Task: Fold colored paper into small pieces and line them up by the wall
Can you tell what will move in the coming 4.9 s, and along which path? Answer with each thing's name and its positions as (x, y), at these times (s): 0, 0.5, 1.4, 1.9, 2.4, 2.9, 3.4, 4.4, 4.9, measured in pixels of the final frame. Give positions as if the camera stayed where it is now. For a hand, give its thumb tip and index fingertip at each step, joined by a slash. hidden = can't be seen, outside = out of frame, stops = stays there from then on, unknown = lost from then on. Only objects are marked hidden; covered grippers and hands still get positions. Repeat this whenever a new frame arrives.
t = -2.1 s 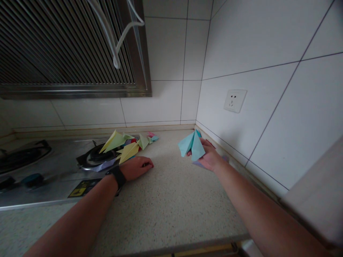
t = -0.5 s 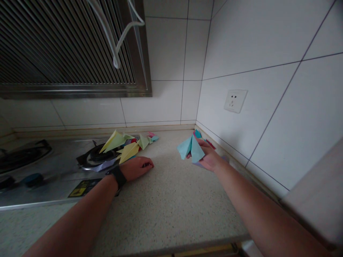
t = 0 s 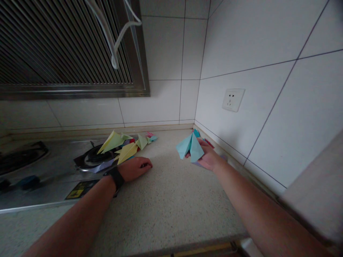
light blue paper airplane: (191, 146) (195, 144) (194, 144) (196, 142) (206, 135) (205, 135) (194, 146) (173, 167) (169, 159)
left hand: (151, 167)/(152, 168) (150, 167)/(152, 168) (151, 167)/(152, 168) (151, 168)/(152, 168) (151, 168)/(152, 168) (151, 168)/(152, 168) (151, 168)/(152, 168) (164, 163)/(163, 180) (162, 161)/(155, 170)
right hand: (191, 147)/(189, 146) (194, 143)/(192, 141) (193, 142)/(190, 141) (197, 140)/(195, 140) (203, 136)/(196, 135) (203, 135)/(194, 133) unknown

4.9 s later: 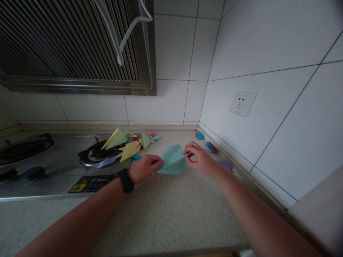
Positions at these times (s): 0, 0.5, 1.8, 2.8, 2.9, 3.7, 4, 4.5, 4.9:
light blue paper airplane: (173, 160) (178, 157) (229, 141) (217, 166) (217, 167) (209, 173) (208, 173) (227, 173) (227, 173)
left hand: (166, 162)/(157, 170) (164, 161)/(160, 168) (161, 166)/(162, 169) (159, 165)/(161, 169) (159, 165)/(161, 169) (160, 167)/(162, 169) (161, 169)/(163, 170) (157, 164)/(159, 165) (132, 156)/(139, 151)
right hand: (187, 158)/(183, 156) (186, 159)/(181, 153) (230, 143)/(230, 144) (229, 158)/(224, 156) (230, 161)/(225, 155) (213, 166)/(209, 165) (217, 167)/(210, 167) (184, 161)/(181, 161) (178, 165)/(171, 170)

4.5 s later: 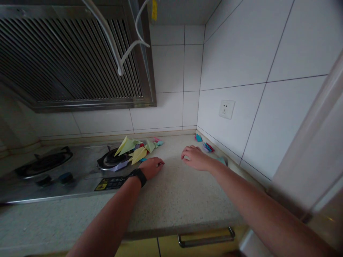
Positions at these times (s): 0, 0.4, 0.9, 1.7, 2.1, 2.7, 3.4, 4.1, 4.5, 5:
small teal folded paper boat: (143, 160) (143, 160) (148, 162) (170, 161) (170, 162) (167, 164) (167, 162) stops
left hand: (163, 164)/(164, 165) (142, 159)/(146, 155) (143, 163)/(148, 159) (166, 167)/(169, 163) (166, 167)/(168, 162) (167, 167)/(168, 162) (167, 164)/(168, 160) (168, 162)/(167, 161) (169, 161)/(166, 164) (168, 162)/(168, 165)
right hand: (184, 160)/(183, 160) (180, 164)/(175, 168) (183, 163)/(176, 166) (173, 167)/(169, 160) (172, 165)/(170, 162) (173, 165)/(170, 163) (172, 164)/(170, 163) (170, 160)/(171, 160) stops

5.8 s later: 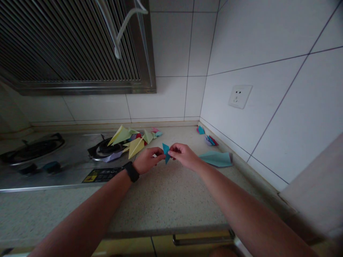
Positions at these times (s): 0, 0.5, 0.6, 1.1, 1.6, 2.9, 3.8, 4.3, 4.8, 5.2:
small teal folded paper boat: (166, 153) (167, 152) (167, 153) (165, 157) (166, 158) (167, 165) (164, 160) stops
left hand: (167, 156)/(165, 159) (166, 155)/(165, 157) (166, 155)/(166, 158) (167, 160)/(166, 165) (166, 162)/(167, 166) (169, 169)/(171, 173) (163, 162)/(163, 166) (165, 160)/(162, 165) (166, 156)/(161, 167) (164, 153)/(160, 164)
right hand: (168, 153)/(170, 153) (169, 153)/(170, 154) (169, 154)/(170, 154) (168, 156)/(168, 156) (168, 159)/(168, 158) (169, 165)/(169, 165) (169, 160)/(168, 161) (169, 158)/(167, 159) (168, 158)/(166, 157) (165, 161)/(166, 158)

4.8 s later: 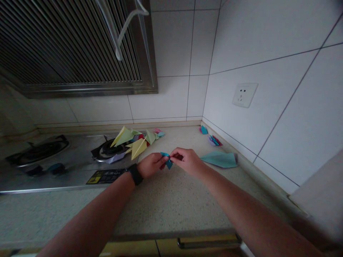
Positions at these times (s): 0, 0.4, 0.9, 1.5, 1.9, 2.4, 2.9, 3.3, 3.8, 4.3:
left hand: (169, 158)/(164, 169) (167, 154)/(163, 165) (167, 154)/(165, 165) (168, 155)/(164, 168) (167, 156)/(170, 154) (165, 155)/(170, 152) (165, 156)/(171, 153) (167, 157)/(173, 155) (169, 159)/(176, 157) (169, 159)/(175, 157)
right hand: (171, 159)/(169, 158) (168, 162)/(169, 159) (167, 160)/(169, 160) (169, 160)/(168, 161) (173, 158)/(170, 158) (177, 156)/(174, 154) (176, 157)/(175, 156) (176, 160)/(174, 161) (176, 166)/(172, 164) (178, 160)/(173, 159)

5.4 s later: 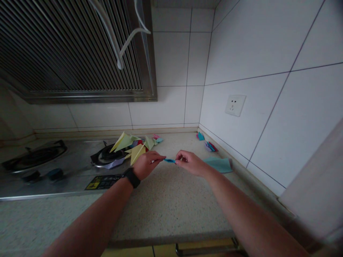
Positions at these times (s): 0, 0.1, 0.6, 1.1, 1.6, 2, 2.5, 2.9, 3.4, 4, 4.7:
small teal folded paper boat: (170, 161) (170, 160) (169, 158) (168, 161) (169, 155) (199, 143) (206, 149) stops
left hand: (163, 160)/(168, 157) (162, 158)/(167, 156) (160, 157)/(164, 152) (160, 157)/(161, 156) (158, 154)/(154, 143) (162, 165)/(164, 158) (163, 169)/(165, 164) (163, 170)/(165, 166) stops
right hand: (176, 162)/(177, 162) (177, 161)/(178, 162) (178, 160)/(179, 159) (177, 163)/(176, 163) (182, 161)/(176, 159) (200, 155)/(201, 147) (203, 157)/(208, 155) (202, 156)/(208, 156) (201, 156)/(208, 157) (202, 155)/(208, 155) (209, 166)/(207, 165)

